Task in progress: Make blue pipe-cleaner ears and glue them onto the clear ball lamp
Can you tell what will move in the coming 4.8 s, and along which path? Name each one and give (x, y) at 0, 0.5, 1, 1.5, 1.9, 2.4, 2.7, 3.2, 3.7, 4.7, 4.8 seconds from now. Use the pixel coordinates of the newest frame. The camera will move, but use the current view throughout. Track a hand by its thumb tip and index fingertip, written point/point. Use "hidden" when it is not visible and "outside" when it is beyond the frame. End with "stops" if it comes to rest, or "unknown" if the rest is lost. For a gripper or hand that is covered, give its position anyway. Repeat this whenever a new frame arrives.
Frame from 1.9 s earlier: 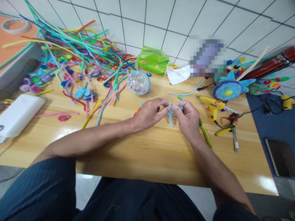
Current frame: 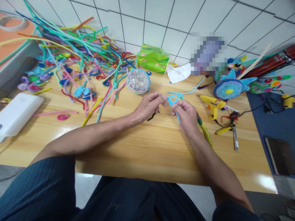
blue pipe cleaner bent into a triangle frame: (174, 100) (182, 97) (179, 104) (170, 110) (166, 114) (165, 116) (164, 117) (173, 111) (168, 112) (164, 116) (164, 116)
solid woven blue pipe-cleaner ear: (142, 106) (142, 106) (147, 107) (161, 109) (164, 116) (163, 116) (164, 118) (162, 120) (161, 116) (159, 119) (159, 120)
left hand: (167, 97)/(165, 103) (179, 110)/(174, 116) (146, 108)/(146, 105) (160, 107)/(156, 109) (167, 114)/(162, 115) (164, 116)/(161, 114) (164, 116)/(169, 113) (164, 116)/(164, 113) (165, 112)/(161, 114) (164, 114)/(163, 114) (164, 113)/(163, 114)
right hand: (172, 104)/(173, 109) (177, 99)/(181, 103) (174, 110)/(180, 110) (172, 112)/(173, 113) (173, 115)/(170, 117) (172, 116)/(168, 118) (171, 117)/(167, 119) (170, 117)/(172, 116) (166, 117)/(171, 115) (168, 121)/(166, 119) (168, 121)/(166, 119)

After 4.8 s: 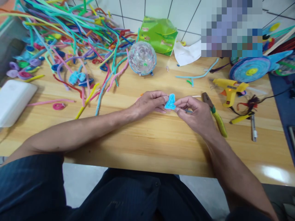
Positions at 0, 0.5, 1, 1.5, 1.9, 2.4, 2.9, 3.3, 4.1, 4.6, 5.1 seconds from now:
blue pipe cleaner bent into a triangle frame: (171, 103) (171, 104) (171, 103) (172, 103) (174, 101) (176, 98) (174, 100) (171, 106) (170, 104) (174, 107) (181, 94)
solid woven blue pipe-cleaner ear: (168, 104) (168, 105) (169, 103) (169, 104) (169, 103) (171, 101) (170, 102) (168, 107) (167, 104) (167, 106) (164, 90)
left hand: (173, 99)/(171, 101) (172, 103)/(170, 104) (171, 105)/(170, 103) (172, 101)/(172, 101) (171, 101)/(169, 101) (174, 100)/(170, 98) (176, 99)/(165, 100) (177, 104)/(165, 104) (175, 102)/(165, 101) (172, 110)/(167, 106) (160, 89)/(156, 92)
right hand: (176, 109)/(174, 106) (175, 109)/(173, 107) (174, 107)/(176, 105) (174, 107)/(176, 110) (178, 106)/(178, 109) (175, 103)/(178, 106) (173, 105)/(177, 108) (170, 110)/(173, 113) (171, 107)/(173, 104) (174, 108)/(171, 106) (182, 98)/(183, 97)

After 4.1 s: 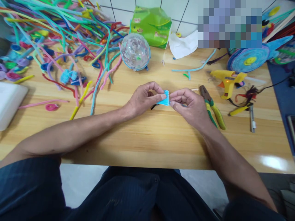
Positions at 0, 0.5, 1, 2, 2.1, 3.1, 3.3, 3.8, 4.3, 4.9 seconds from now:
blue pipe cleaner bent into a triangle frame: (167, 99) (171, 102) (177, 89) (174, 88) (173, 89) (178, 96) (177, 95) (186, 88) (180, 88) (181, 89)
solid woven blue pipe-cleaner ear: (164, 99) (164, 101) (160, 85) (165, 89) (166, 88) (171, 88) (170, 89) (174, 82) (176, 85) (179, 88)
left hand: (172, 97)/(161, 96) (169, 105)/(164, 101) (155, 84)/(152, 87) (167, 95)/(163, 93) (167, 95)/(163, 94) (171, 92)/(170, 86) (168, 91)/(168, 86) (174, 81)/(172, 76) (178, 83)/(178, 79) (183, 84)/(183, 82)
right hand: (167, 102)/(169, 99) (171, 103)/(168, 101) (179, 92)/(180, 91) (175, 94)/(175, 92) (175, 93)/(175, 92) (193, 83)/(192, 81) (180, 95)/(181, 87) (185, 90)/(186, 91) (187, 88)/(185, 86) (187, 87)/(185, 87)

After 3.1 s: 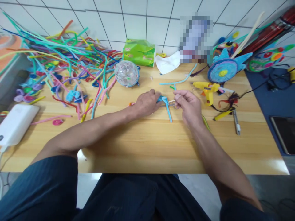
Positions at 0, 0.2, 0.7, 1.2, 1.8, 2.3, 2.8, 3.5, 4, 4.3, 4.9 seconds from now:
blue pipe cleaner bent into a triangle frame: (167, 106) (166, 104) (173, 98) (166, 99) (166, 100) (168, 99) (167, 99) (165, 101) (166, 101) (166, 101) (166, 104)
solid woven blue pipe-cleaner ear: (160, 99) (159, 100) (161, 95) (162, 98) (164, 100) (164, 96) (164, 97) (163, 99) (164, 100) (164, 100) (164, 104)
left hand: (160, 102)/(159, 97) (158, 102)/(158, 97) (160, 94)/(158, 90) (162, 95)/(162, 92) (165, 97)/(167, 95) (167, 98)/(167, 93) (167, 99)/(167, 94) (166, 100)/(166, 96) (168, 99)/(166, 97) stops
right hand: (174, 95)/(174, 93) (167, 105)/(167, 98) (170, 100)/(172, 101) (170, 100)/(168, 98) (170, 99)/(168, 98) (171, 99)/(171, 96) (171, 99)/(168, 96) (170, 99)/(165, 98) (170, 99)/(167, 97) (170, 100)/(168, 98) (172, 100)/(167, 99)

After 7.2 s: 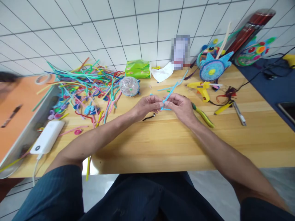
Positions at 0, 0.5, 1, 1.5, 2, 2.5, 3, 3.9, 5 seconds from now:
blue pipe cleaner bent into a triangle frame: (165, 104) (164, 107) (162, 109) (160, 107) (160, 106) (157, 108) (160, 106) (160, 105) (159, 108)
left hand: (166, 105)/(162, 105) (163, 111)/(160, 110) (162, 110)/(159, 112) (158, 104)/(157, 106) (156, 102)/(157, 104) (157, 101)/(154, 106) (157, 101)/(154, 106) (156, 103)/(156, 103) (161, 108)/(158, 111)
right hand: (162, 103)/(163, 100) (161, 103)/(165, 107) (161, 107)/(161, 109) (161, 110)/(158, 106) (160, 112)/(157, 105) (159, 114)/(155, 106) (157, 109)/(160, 109) (157, 108)/(162, 112) (159, 107)/(161, 105)

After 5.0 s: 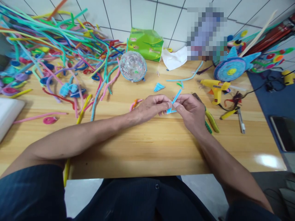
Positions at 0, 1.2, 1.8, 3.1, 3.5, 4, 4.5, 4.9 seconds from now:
left hand: (177, 106)/(170, 108) (168, 95)/(165, 99) (174, 96)/(166, 101) (177, 108)/(171, 108) (173, 107)/(169, 107) (176, 103)/(169, 105) (176, 103)/(172, 105) (179, 107)/(173, 105)
right hand: (173, 104)/(174, 102) (172, 107)/(170, 105) (170, 108)/(170, 104) (172, 105)/(172, 101) (171, 106)/(170, 102) (172, 105)/(171, 103) (169, 106)/(173, 110) (171, 106)/(174, 111)

